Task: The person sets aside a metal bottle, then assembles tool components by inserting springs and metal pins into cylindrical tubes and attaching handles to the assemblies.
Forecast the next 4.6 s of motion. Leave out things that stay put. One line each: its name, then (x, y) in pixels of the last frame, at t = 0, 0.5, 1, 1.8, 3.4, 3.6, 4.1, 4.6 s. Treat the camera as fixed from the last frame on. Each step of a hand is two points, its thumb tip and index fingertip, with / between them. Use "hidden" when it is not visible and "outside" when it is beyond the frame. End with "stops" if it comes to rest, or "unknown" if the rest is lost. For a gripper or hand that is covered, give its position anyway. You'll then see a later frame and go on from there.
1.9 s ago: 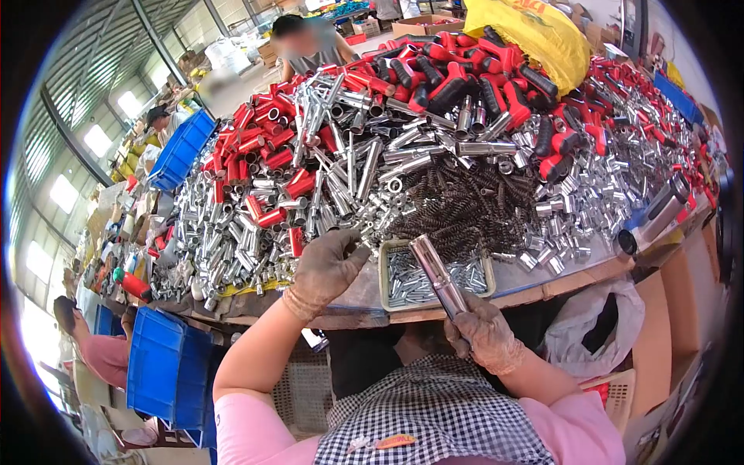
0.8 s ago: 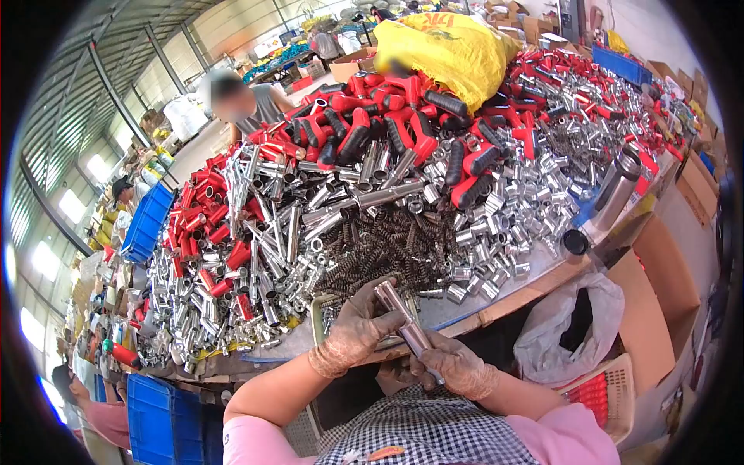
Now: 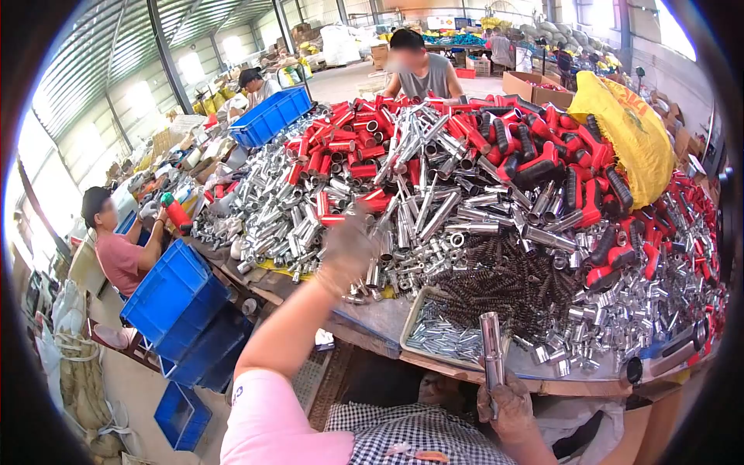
chrome tube assembly: (493, 351) (441, 351) (359, 354) (324, 357) (380, 344) (374, 344) (334, 339) (328, 399)
red cylindrical sleeve: (322, 203) (326, 193) (333, 313) (330, 314) (390, 339) (385, 338) (382, 354) (374, 414)
red and black pistol-grip handle: (622, 256) (622, 256) (622, 256) (622, 256) (622, 256) (624, 234) (495, 368) (438, 396)
left hand: (385, 232)/(374, 221) (332, 191)/(329, 190) (328, 313)/(341, 296) (314, 329)/(344, 315) (399, 348)/(392, 345) (398, 351)/(392, 345) (370, 357)/(373, 344) (347, 431)/(348, 421)
right hand: (497, 385)/(482, 368) (445, 385)/(435, 363) (374, 388)/(374, 368) (349, 360)/(354, 354) (625, 233)/(642, 244) (618, 215)/(623, 220) (493, 369)/(493, 340) (411, 425)/(387, 419)

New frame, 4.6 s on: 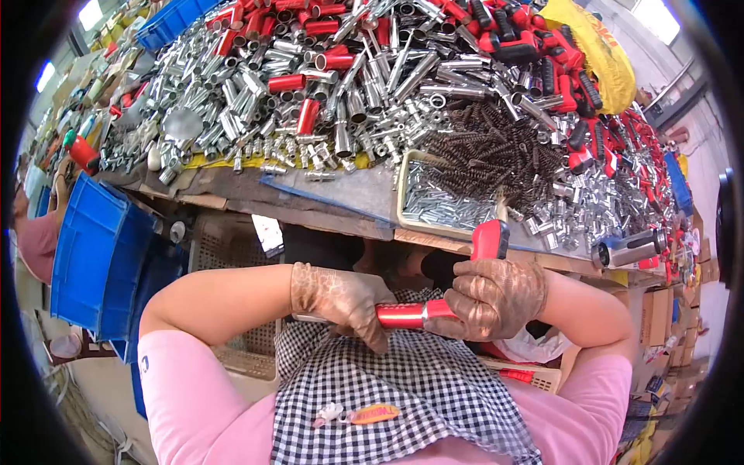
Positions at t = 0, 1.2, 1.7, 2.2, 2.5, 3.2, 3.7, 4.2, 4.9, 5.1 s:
chrome tube assembly: (337, 315) (340, 286) (310, 252) (289, 242) (281, 199) (292, 285) (290, 294) (353, 299) (398, 268) (414, 277)
red cylindrical sleeve: (400, 316) (401, 285) (383, 276) (356, 268) (329, 240) (278, 325) hidden hidden hidden hidden
red and black pistol-grip handle: (479, 273) (462, 291) (435, 299) (405, 302) (378, 287) (346, 308) (325, 321) hidden hidden hidden
small metal nozzle fitting: hidden hidden hidden hidden hidden hidden hidden hidden (408, 265) (435, 270)
left hand: (381, 350)/(370, 336) (377, 303)/(375, 283) (348, 260)/(346, 251) (329, 251)/(327, 239) (269, 213)/(273, 181) (282, 330)/(307, 321) (286, 287)/(324, 292) (366, 307)/(382, 277) (418, 288)/(436, 246) (434, 296)/(447, 273)
right hand: (459, 317)/(435, 317) (452, 292)/(430, 279) (426, 309)/(405, 296) (403, 286)/(384, 288) (367, 283)/(353, 237) (306, 187)/(304, 171) (319, 184)/(309, 174) (324, 194)/(319, 180) (415, 277)/(393, 249) (438, 303)/(427, 216)

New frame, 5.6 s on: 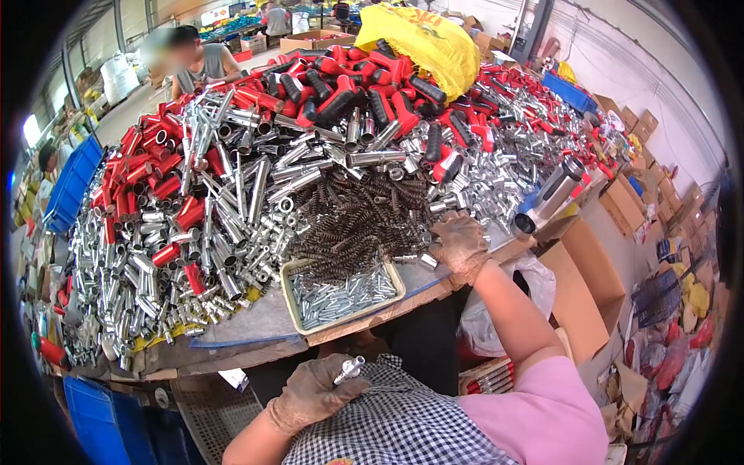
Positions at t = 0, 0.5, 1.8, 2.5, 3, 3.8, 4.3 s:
chrome tube assembly: (342, 377) (334, 371) (309, 395) (315, 392) (311, 396) (295, 412) (281, 389)
red and black pistol-grip handle: hidden hidden hidden hidden hidden (246, 436) (374, 381)
small metal nozzle fitting: (355, 365) (350, 355) hidden hidden hidden (322, 394) (229, 390)
short chrome cap: hidden (396, 300) (313, 390) (322, 386) (324, 391) (308, 404) (244, 390)
left hand: (367, 385)/(356, 376) (359, 384)/(351, 355) (335, 404)/(331, 377) (340, 403)/(334, 378) (337, 406)/(336, 379) (322, 418)/(314, 380) (247, 407)/(246, 398)
right hand: (434, 247)/(439, 235) (394, 308)/(384, 290) (314, 408)/(280, 373) (330, 398)/(283, 359) (339, 398)/(298, 374) (304, 423)/(285, 403) (374, 399)/(352, 373)

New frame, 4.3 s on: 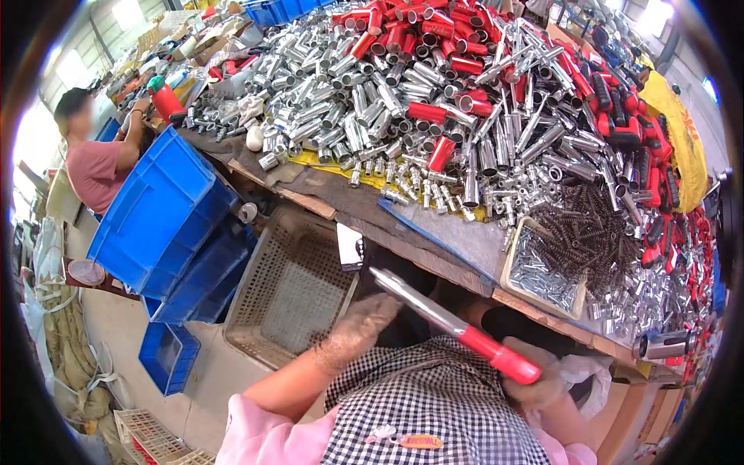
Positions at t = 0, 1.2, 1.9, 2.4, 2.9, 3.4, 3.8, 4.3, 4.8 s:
red and black pistol-grip handle: (518, 367) (490, 344) (488, 343) (488, 344) (480, 327) (486, 329) (482, 342) stops
left hand: (395, 304)/(394, 294) (491, 351)/(496, 340) (489, 340)/(491, 343) (478, 343)/(493, 339) (476, 337)/(476, 329) (490, 347)/(482, 344) (480, 352)/(481, 349) (480, 353)/(487, 353) (488, 352)/(484, 342)
right hand: (502, 381)/(507, 347) (491, 338)/(487, 335) (488, 339)/(483, 338) (487, 337)/(482, 334) (484, 299)/(486, 296) (485, 324)/(486, 317) (485, 333)/(479, 335) stops

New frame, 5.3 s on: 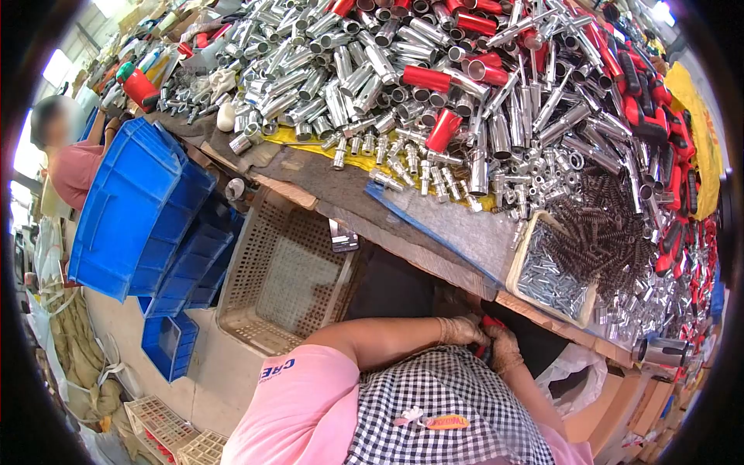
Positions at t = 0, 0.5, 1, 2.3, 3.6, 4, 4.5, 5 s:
chrome tube assembly: hidden hidden hidden (505, 366) (493, 415) hidden hidden hidden
red cylindrical sleeve: hidden hidden hidden (515, 391) (483, 406) hidden hidden hidden
red and black pistol-grip handle: (486, 332) (487, 334) hidden (523, 416) (467, 399) hidden hidden hidden
left hand: (487, 346)/(482, 331) (489, 348)/(483, 331) (479, 326)/(481, 316) (541, 349)/(534, 353) (530, 414)/(542, 407) (527, 411)/(532, 392) (556, 363)/(566, 340) (513, 197)/(495, 165)
right hand: (489, 328)/(483, 322) (491, 330)/(483, 325) (479, 292)/(488, 278) (529, 412)/(517, 394) (482, 396)/(475, 395) (491, 371)/(488, 366) (506, 398)/(504, 393) (585, 333)/(585, 311)

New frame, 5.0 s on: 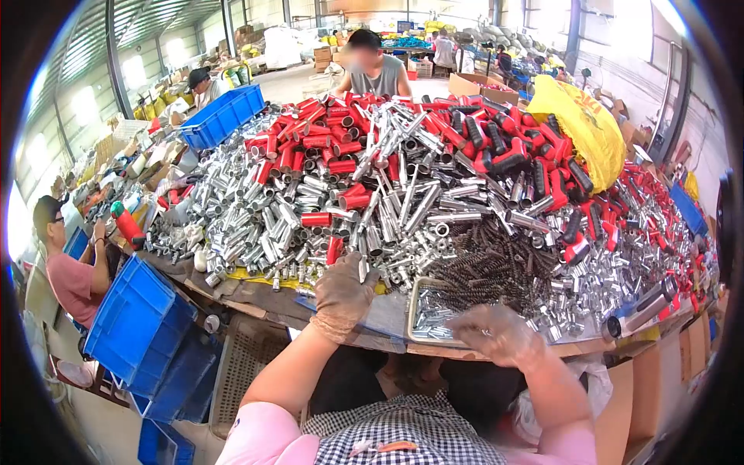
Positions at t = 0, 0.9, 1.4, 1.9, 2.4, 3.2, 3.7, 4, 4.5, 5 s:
long metal plunger rod: hidden (394, 210) (416, 333) (403, 350) (389, 346) (347, 328) (349, 300) (364, 282) (405, 358) (440, 344)
chrome cylindrical tube: hidden hidden hidden (240, 260) (351, 334) (351, 330) (352, 304) (360, 271) (389, 353) (422, 336)
left hand: (374, 273)/(357, 259) (295, 286)/(284, 279) (310, 290)/(299, 283) (247, 262)/(238, 254) (344, 334)/(343, 321) (342, 322)/(346, 281) (342, 220)/(338, 206) (326, 272)/(322, 248) (388, 370)/(399, 342) (413, 328)/(395, 278)
right hand: (463, 338)/(456, 323) (389, 194)/(391, 191) (423, 328)/(397, 335) (408, 346)/(391, 358) (389, 366)/(372, 338) (338, 342)/(339, 295) (345, 312)/(351, 298) (361, 297)/(361, 286) (400, 378)/(393, 339) (427, 354)/(429, 335)

